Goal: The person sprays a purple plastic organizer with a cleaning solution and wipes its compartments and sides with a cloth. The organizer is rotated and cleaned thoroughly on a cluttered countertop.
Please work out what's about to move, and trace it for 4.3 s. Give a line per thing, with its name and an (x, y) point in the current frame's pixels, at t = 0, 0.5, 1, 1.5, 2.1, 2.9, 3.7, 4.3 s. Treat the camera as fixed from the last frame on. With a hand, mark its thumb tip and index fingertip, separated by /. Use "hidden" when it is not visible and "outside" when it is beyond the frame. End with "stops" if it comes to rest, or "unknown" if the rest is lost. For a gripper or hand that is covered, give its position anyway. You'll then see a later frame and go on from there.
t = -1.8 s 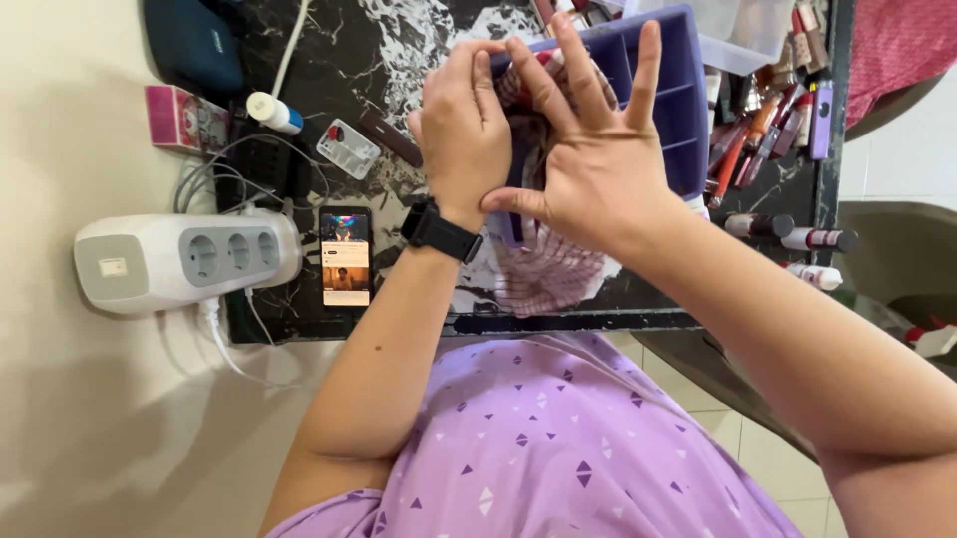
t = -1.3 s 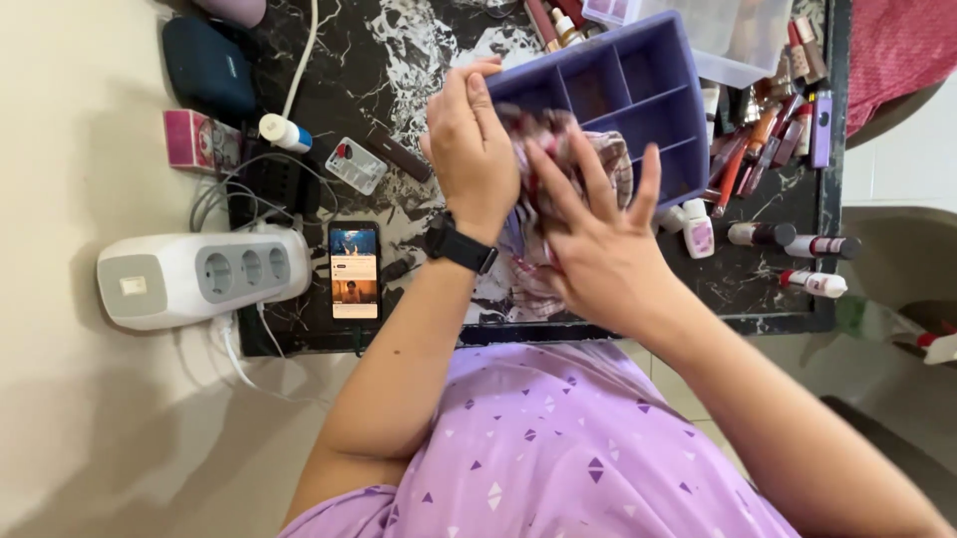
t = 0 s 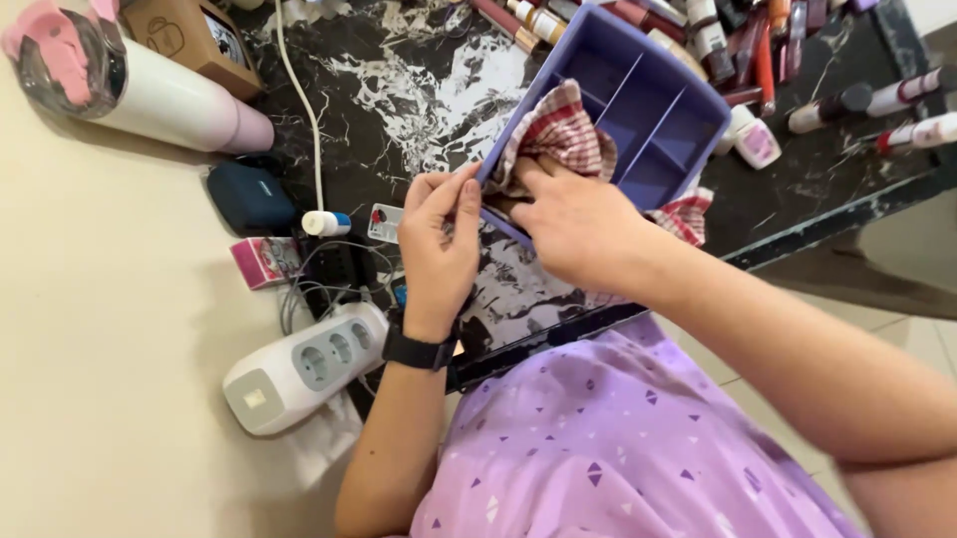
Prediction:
purple plastic organizer: (609, 131) (607, 142) (606, 144) (603, 141) (496, 97) (581, 68) (556, 57) (521, 115)
red and white checkered cloth: (565, 146) (572, 165) (491, 136) (486, 152) (925, 134) (636, 42) (743, 62) (625, 119)
left hand: (472, 184)/(480, 162) (474, 181)/(484, 162) (463, 209)/(467, 183) (482, 199)/(464, 194) (371, 66)/(372, 53) (625, 137)/(617, 29) (570, 105)/(494, 2) (526, 134)/(470, 47)
right hand: (538, 224)/(529, 226) (561, 233)/(549, 240) (473, 183)/(462, 134) (490, 156)/(485, 141) outside (646, 16)/(639, 7) (713, 109)/(761, 81) (555, 177)/(552, 162)

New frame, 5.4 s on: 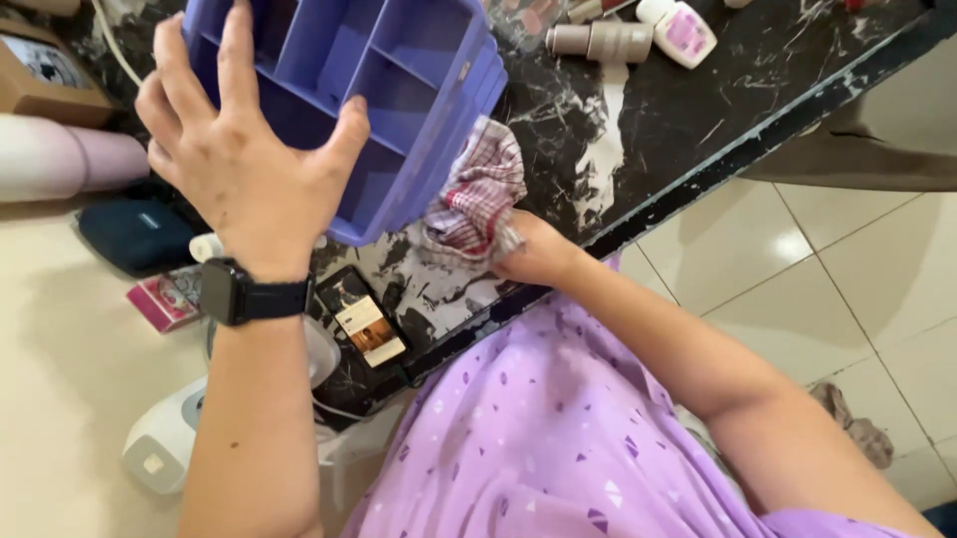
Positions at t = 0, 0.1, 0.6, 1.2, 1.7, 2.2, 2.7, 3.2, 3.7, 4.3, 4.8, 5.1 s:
purple plastic organizer: (347, 97) (344, 98) (332, 86) (315, 79) (315, 68) (296, 32) (295, 55) (312, 35) (317, 63) (327, 50) (315, 43) (291, 64)
red and white checkered cloth: (473, 197) (481, 170) (466, 173) (581, 149) (445, 67) outside (577, 117) (462, 115) (468, 102) (474, 92) (558, 185) (574, 84)
left hand: (352, 98)/(238, 9) (352, 102)/(241, 11) (345, 94)/(224, 6) (310, 156)/outside (428, 105)/(352, 15) (426, 147)/(270, 27) (407, 152)/(266, 41) (429, 136)/(281, 16) (439, 139)/(327, 14) (436, 147)/(322, 6) (376, 183)/(317, 26) (325, 221)/(215, 85)
right hand: (482, 247)/(474, 241) (484, 233)/(491, 235) (421, 231)/(421, 219) (597, 183)/(587, 131) (450, 182)/(422, 120) (507, 67)/(452, 2) (588, 109)/(546, 98) (477, 147)/(432, 132) (472, 151)/(439, 139) (481, 144)/(469, 144) (576, 158)/(558, 173) (593, 97)/(570, 71)

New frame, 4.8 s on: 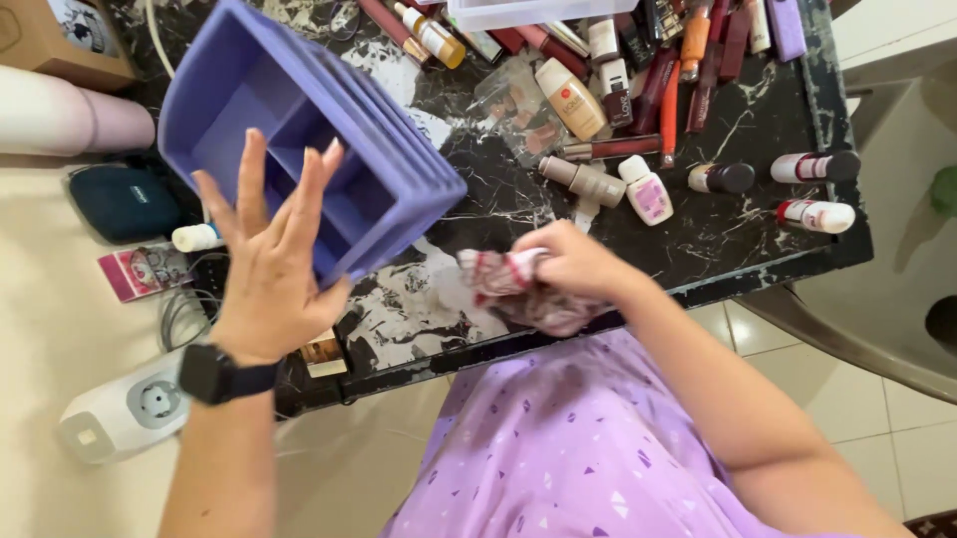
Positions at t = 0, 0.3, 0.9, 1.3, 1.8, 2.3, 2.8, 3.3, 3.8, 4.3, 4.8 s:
purple plastic organizer: (307, 149) (280, 158) (268, 161) (267, 167) (285, 160) (286, 155) (277, 162) (284, 163) (277, 169) (277, 161) (272, 155)
red and white checkered cloth: (520, 287) (554, 218) (388, 112) (340, 155) (459, 276) (443, 130) (392, 75) (394, 90) (422, 158) (422, 169) (417, 140)
left hand: (341, 271)/(307, 157) (281, 305)/(193, 185) (275, 195)/(243, 146) (282, 211)/(251, 143) (280, 210)/(244, 135) (282, 204)/(246, 131) (285, 219)/(267, 142) (292, 217)/(271, 139) (285, 219)/(263, 140) stops
right hand: (544, 268)/(524, 276) (568, 234)/(553, 207) (411, 100)/(423, 89) (357, 171)/(333, 122) (474, 244)/(452, 233) (443, 163)/(421, 129) (387, 170)/(391, 169) (404, 155)/(389, 128) (412, 226)/(418, 230) (423, 229)/(409, 230) (421, 198)/(395, 180)

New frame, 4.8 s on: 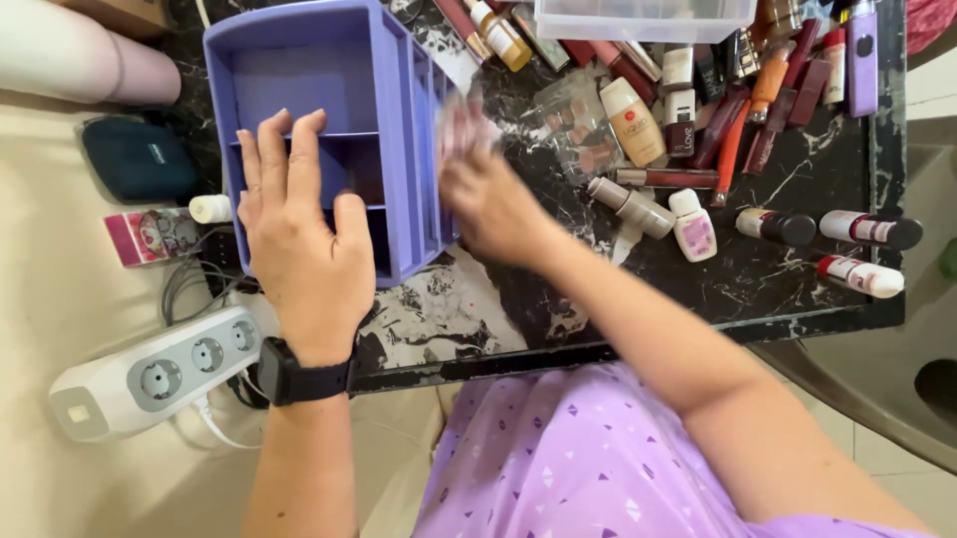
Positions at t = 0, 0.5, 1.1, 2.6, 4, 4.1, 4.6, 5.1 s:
purple plastic organizer: (329, 142) (335, 155) (344, 147) (336, 163) (467, 127) (469, 128) (406, 132) (491, 130)
red and white checkered cloth: (464, 134) (472, 131) (499, 174) (489, 192) (572, 290) (553, 306) (652, 125) (547, 277)
left hand: (330, 207)/(320, 120) (339, 205)/(326, 119) (339, 213)/(326, 123) (346, 214)/(327, 127) (337, 42)/(292, 22) (346, 76)/outside (359, 189)/(331, 162) (519, 218)/(417, 217)
right hand: (459, 196)/(435, 173) (489, 175)/(475, 160) (516, 190)/(498, 162) (483, 257)/(468, 238) (608, 249)/(608, 173) (583, 247)/(586, 167) (747, 102)/(776, 27) (560, 294)/(555, 265)

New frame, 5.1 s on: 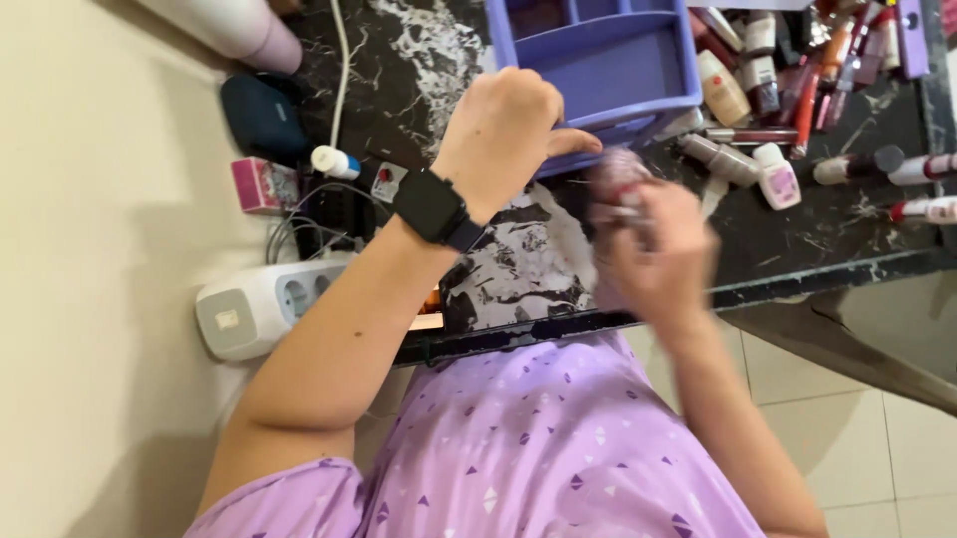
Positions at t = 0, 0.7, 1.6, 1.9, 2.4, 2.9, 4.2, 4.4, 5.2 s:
purple plastic organizer: (595, 67) (552, 33) (571, 16) (571, 25) (557, 42) (545, 39) (532, 48) (562, 1) (606, 125)
red and white checkered cloth: (621, 202) (605, 165) (582, 177) (586, 183) (668, 108) (621, 87) outside (388, 42) (454, 111)
left hand: (601, 149)/(523, 141) (594, 137)/(541, 151) (606, 139)/(540, 156) (599, 146)/(538, 162) (520, 37)/outside (506, 61)/outside (572, 195)/(467, 143) (577, 148)/(507, 125) (562, 177)/(542, 157)
right hand: (631, 217)/(629, 189) (596, 194)/(589, 163) (559, 215)/(552, 185) (545, 227)/(542, 212) (685, 92)/(669, 107) (616, 69)/(634, 117) outside (450, 136)/(481, 158) (468, 134)/(493, 110)

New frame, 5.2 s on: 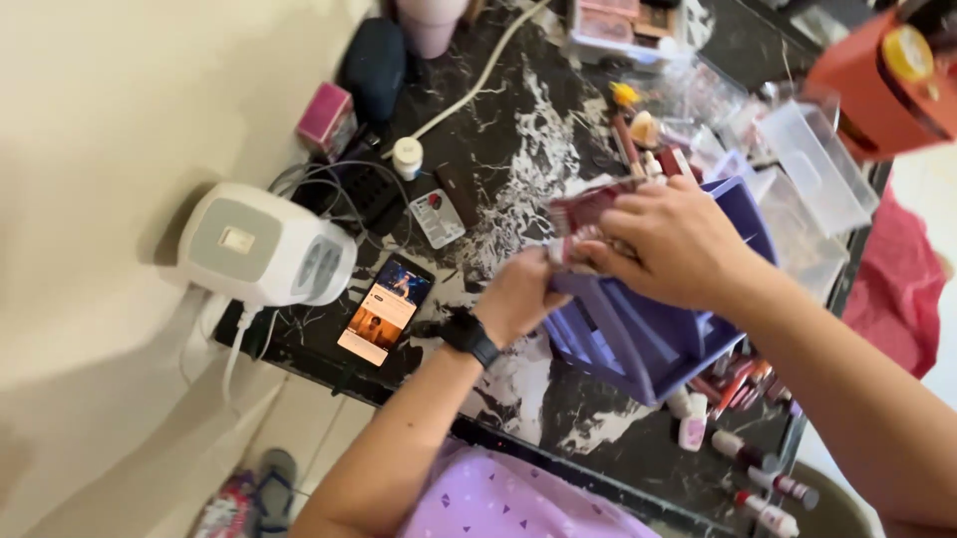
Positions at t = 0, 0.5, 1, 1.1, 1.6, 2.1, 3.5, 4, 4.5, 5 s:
purple plastic organizer: (665, 306) (557, 295) (648, 289) (653, 284) (657, 274) (657, 276) (658, 273) (654, 269) (653, 268) (635, 246)
red and white checkered cloth: (595, 221) (693, 349) (647, 401) (646, 366) (656, 274) (671, 262) (626, 267) (611, 309) (541, 355) (560, 345)
left hand: (578, 300)/(574, 274) (504, 180)/(518, 141) (683, 299)/(711, 212) (681, 284)/(719, 218) (692, 252)/(702, 211) (695, 248)/(705, 208) (660, 272)/(721, 208) (659, 268)/(722, 203) (660, 264)/(720, 200) (678, 238)/(702, 165)
right hand: (596, 247)/(622, 246) (702, 315)/(688, 317) (652, 391)/(646, 361) (641, 381)/(644, 345) (635, 294)/(630, 271) (660, 280)/(667, 261) (651, 259)/(635, 239) (630, 291)/(620, 301) (547, 364)/(541, 362) (535, 358)/(537, 327)

